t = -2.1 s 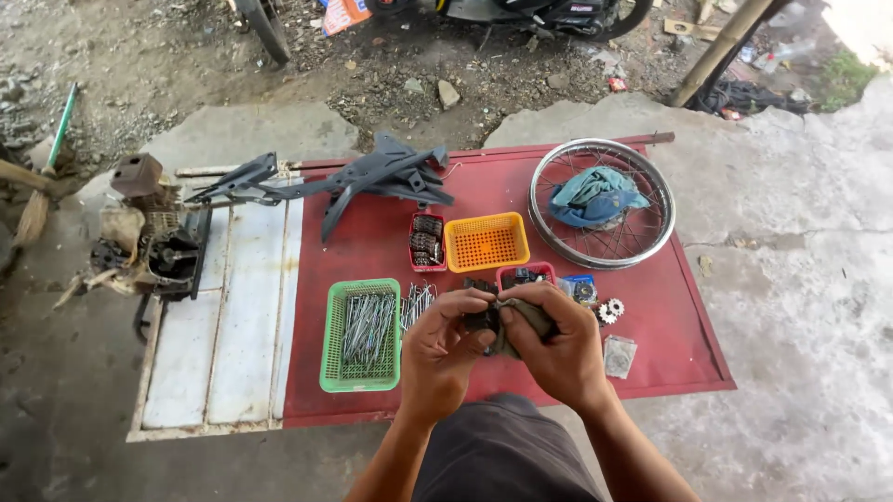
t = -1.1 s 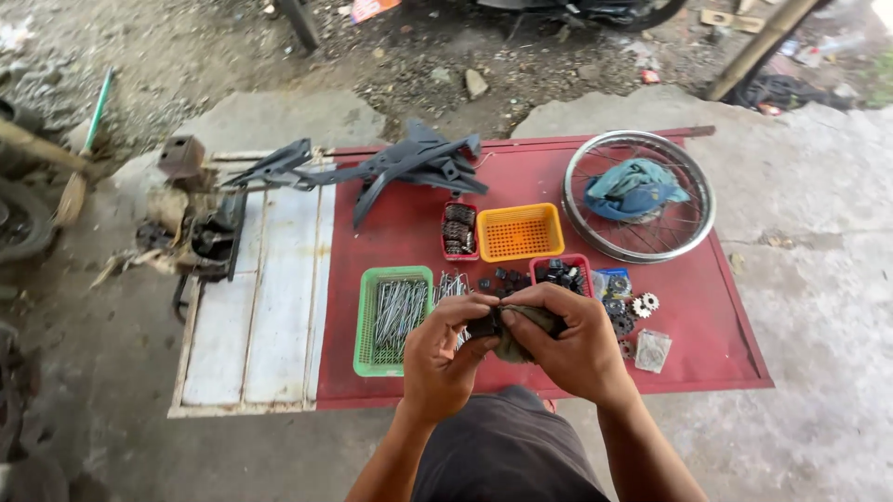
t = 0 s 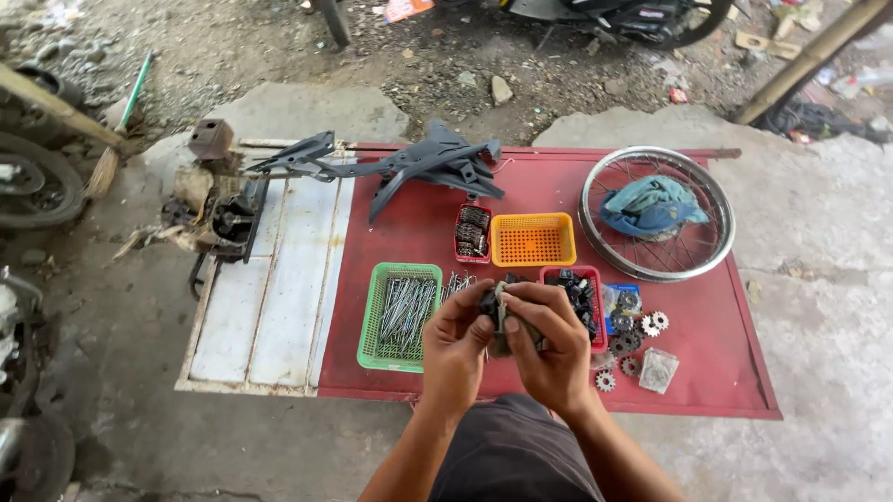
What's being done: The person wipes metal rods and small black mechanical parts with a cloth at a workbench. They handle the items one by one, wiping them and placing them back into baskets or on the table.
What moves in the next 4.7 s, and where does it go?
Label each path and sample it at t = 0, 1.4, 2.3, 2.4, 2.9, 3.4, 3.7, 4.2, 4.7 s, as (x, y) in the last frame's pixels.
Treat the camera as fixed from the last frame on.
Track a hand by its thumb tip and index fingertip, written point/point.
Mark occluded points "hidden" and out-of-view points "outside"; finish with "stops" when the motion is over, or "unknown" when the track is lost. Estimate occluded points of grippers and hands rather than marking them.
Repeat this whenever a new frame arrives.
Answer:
grey-green wiping cloth: (508, 315) (483, 314) (486, 311) (484, 311) (479, 327) (477, 327) (483, 317) (502, 316) (499, 330)
small black mechanical part: (488, 304) (472, 309) (476, 310) (470, 302) (464, 310) (466, 305) (468, 298) (479, 318) (481, 316)
left hand: (492, 322)/(490, 286) (472, 326)/(474, 293) (480, 322)/(482, 292) (469, 312)/(471, 285) (458, 317)/(466, 288) (457, 311)/(466, 289) (467, 309)/(471, 285) (485, 342)/(482, 294) (484, 341)/(482, 292)
right hand: (508, 324)/(500, 301) (486, 310)/(468, 286) (493, 303)/(485, 291) (491, 322)/(482, 281) (482, 338)/(479, 298) (486, 331)/(474, 311) (496, 324)/(482, 295) (500, 322)/(491, 298) (503, 326)/(489, 311)

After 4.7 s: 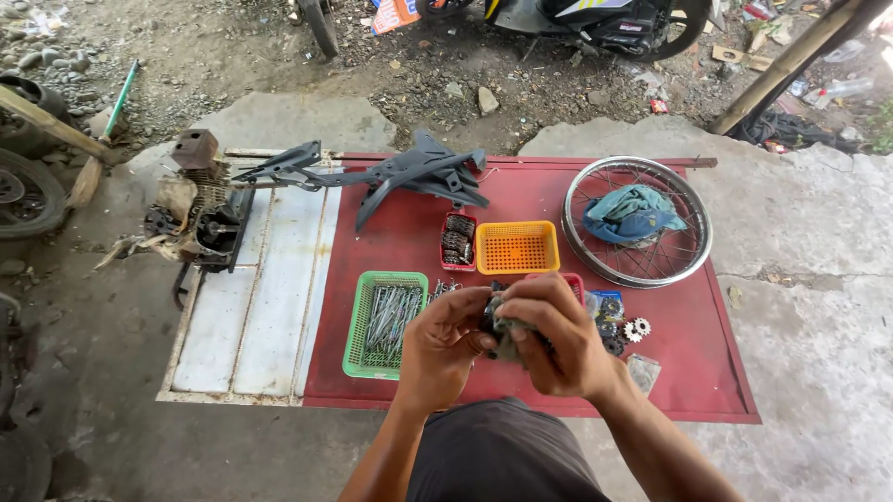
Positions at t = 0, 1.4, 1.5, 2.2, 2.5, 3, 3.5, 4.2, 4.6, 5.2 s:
grey-green wiping cloth: (511, 332) (509, 316) (511, 313) (515, 304) (516, 309) (514, 307) (526, 307) stops
small black mechanical part: (491, 318) (483, 300) (481, 295) (481, 302) (481, 302) (485, 299) (491, 308) (495, 308) (493, 314) (488, 315)
left hand: (494, 343)/(492, 294) (496, 327)/(488, 282) (491, 322)/(484, 279) (489, 327)/(478, 284) (494, 324)/(486, 282) (504, 320)/(498, 283) (501, 327)/(494, 292) (513, 319)/(496, 293) (504, 328)/(491, 300) (501, 330)/(483, 304)
right hand: (515, 329)/(501, 313) (502, 319)/(501, 292) (503, 315)/(504, 289) (504, 310)/(503, 282) (503, 312)/(505, 288) (509, 309)/(506, 291) (518, 309)/(517, 290) (529, 319)/(519, 295) (518, 313)/(520, 294) (515, 314)/(516, 296)

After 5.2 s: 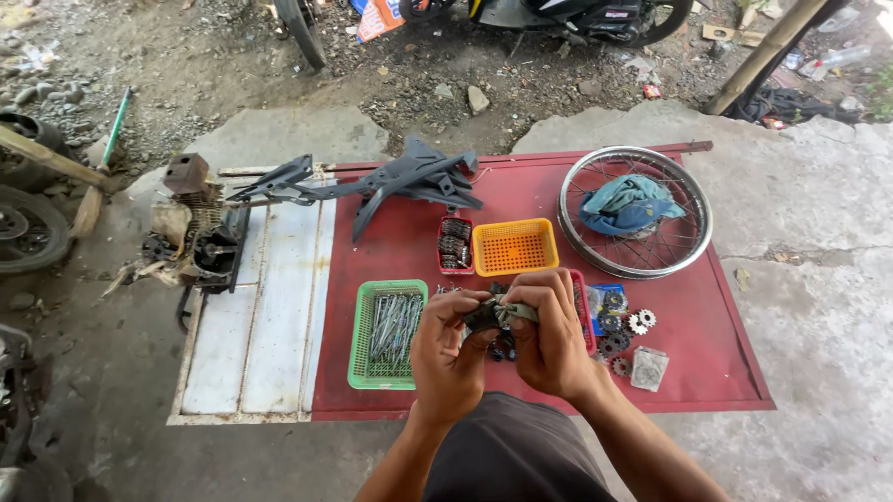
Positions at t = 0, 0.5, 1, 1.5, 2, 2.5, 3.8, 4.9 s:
grey-green wiping cloth: (518, 312) (528, 311) (549, 311) (505, 316) (509, 297) (568, 277) (482, 283) (533, 236)
small black mechanical part: (481, 317) (465, 305) (495, 304) (473, 301) (480, 289) (548, 284) hidden hidden
small black mechanical part: hidden hidden hidden hidden hidden hidden (464, 294) (512, 256)
left hand: (495, 330)/(475, 306) (473, 325)/(469, 289) (505, 327)/(483, 276) (493, 320)/(471, 272) (497, 315)/(476, 274) (558, 290)/(546, 282) (474, 294)/(468, 288) (524, 271)/(513, 235)
right hand: (507, 314)/(507, 296) (533, 319)/(514, 299) (555, 320)/(535, 299) (510, 320)/(490, 298) (509, 298)/(496, 290) (571, 275)/(561, 275) (484, 280)/(477, 280) (533, 237)/(523, 225)

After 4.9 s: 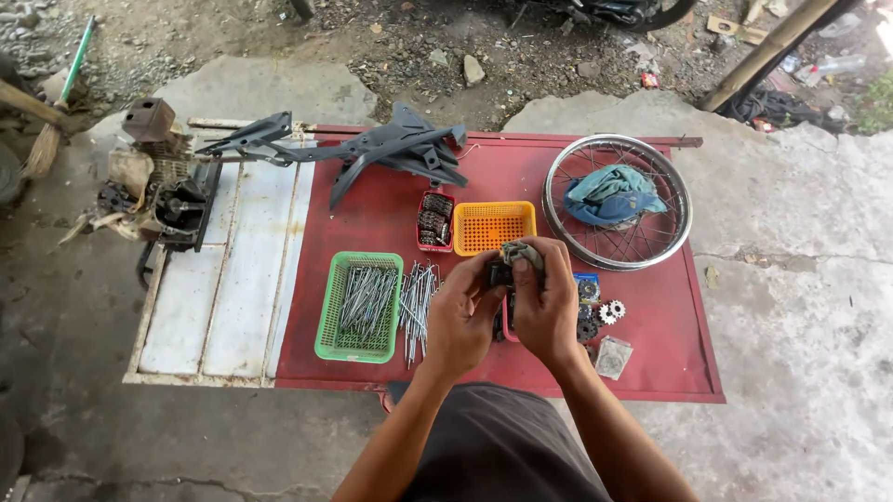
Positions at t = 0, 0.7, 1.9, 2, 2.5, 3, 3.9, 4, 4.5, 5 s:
grey-green wiping cloth: (522, 257) (499, 259) (496, 288) (495, 286) (512, 293) (497, 288) (509, 293) (505, 300) (501, 310) (498, 319)
small black mechanical part: (500, 273) (473, 285) (470, 303) (469, 304) (486, 315) (475, 310) (484, 317) (478, 306) (482, 318) (468, 308)
left hand: (509, 289)/(502, 253) (475, 291)/(476, 263) (469, 324)/(471, 290) (469, 326)/(472, 289) (485, 335)/(491, 300) (470, 332)/(475, 293) (479, 340)/(488, 302) (470, 329)/(477, 292) (482, 337)/(486, 303) (467, 323)/(472, 278)
right hand: (522, 258)/(513, 244) (494, 261)/(489, 263) (493, 299)/(488, 291) (493, 295)/(488, 294) (508, 301)/(504, 306) (496, 297)/(493, 302) (506, 299)/(502, 301) (497, 309)/(496, 314) (501, 320)/(502, 308) (495, 328)/(490, 317)

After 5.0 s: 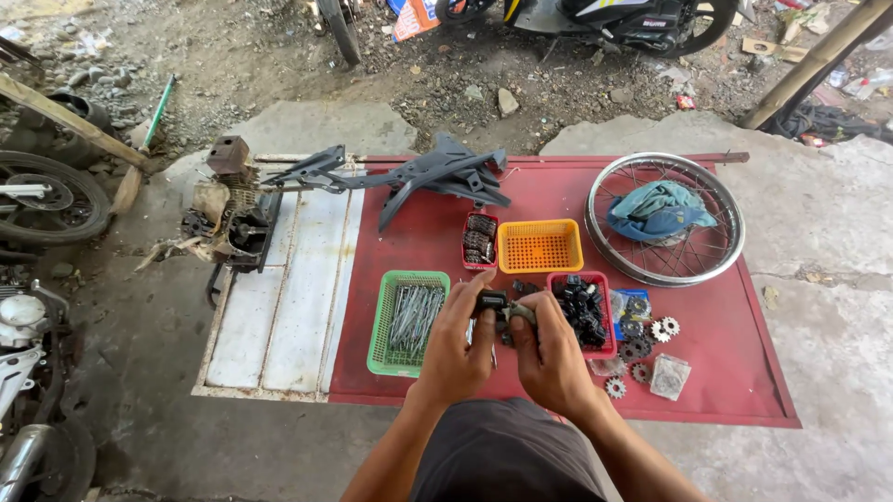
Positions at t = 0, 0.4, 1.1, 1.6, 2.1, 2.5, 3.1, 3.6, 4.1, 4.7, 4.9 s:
grey-green wiping cloth: (520, 314) (538, 294) (541, 294) (543, 294) (542, 287) (556, 273) (555, 294) (524, 302) (523, 311) (532, 309) (559, 292)
small black mechanical part: (491, 301) (495, 295) (505, 302) (512, 295) (506, 283) (515, 290) (510, 307) (502, 307) (507, 304) (514, 300) (516, 298)
left hand: (491, 316)/(496, 273) (495, 305)/(504, 256) (516, 327)/(516, 291) (519, 324)/(520, 288) (518, 299)/(515, 275) (534, 302)/(521, 268) (525, 316)/(517, 288) (519, 317)/(528, 283) (524, 320)/(538, 286) (528, 315)/(537, 285) (532, 302)/(529, 274)
right hand: (517, 322)/(513, 312) (539, 301)/(528, 304) (537, 301)/(535, 293) (537, 304)/(539, 291) (544, 297)/(532, 284) (563, 277)/(548, 269) (560, 299)/(542, 285) (521, 314)/(516, 294) (517, 317)/(514, 302) (530, 315)/(523, 294) (561, 298)/(550, 282)

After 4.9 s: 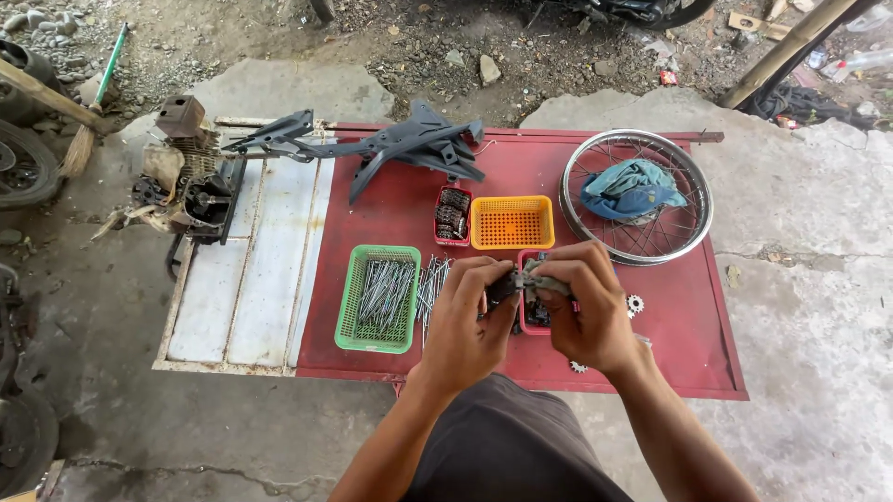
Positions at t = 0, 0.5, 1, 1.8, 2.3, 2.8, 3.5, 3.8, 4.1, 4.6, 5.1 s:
grey-green wiping cloth: (541, 282) (506, 297) (556, 271) (529, 285) (542, 292) (536, 300) (519, 291) (524, 283) (522, 293) (483, 294) (550, 319)
small black mechanical part: (500, 289) (500, 286) (500, 284) (491, 287) (513, 279) (506, 291) (496, 297) (499, 286) (502, 292) (458, 286) (523, 323)
left hand: (515, 292)/(512, 264) (515, 304)/(518, 269) (510, 290)/(506, 262) (510, 297)/(508, 263) (531, 302)/(528, 251) (514, 311)/(523, 262) (516, 325)/(507, 275) (519, 314)/(504, 262) (515, 324)/(510, 274) (470, 306)/(480, 274) (540, 338)/(552, 300)
right hand: (543, 289)/(533, 271) (502, 306)/(494, 293) (554, 271)/(545, 262) (536, 291)/(531, 273) (535, 299)/(530, 277) (528, 298)/(534, 271) (512, 293)/(512, 269) (519, 299)/(518, 266) (522, 306)/(520, 275) (481, 301)/(480, 275) (564, 328)/(545, 301)

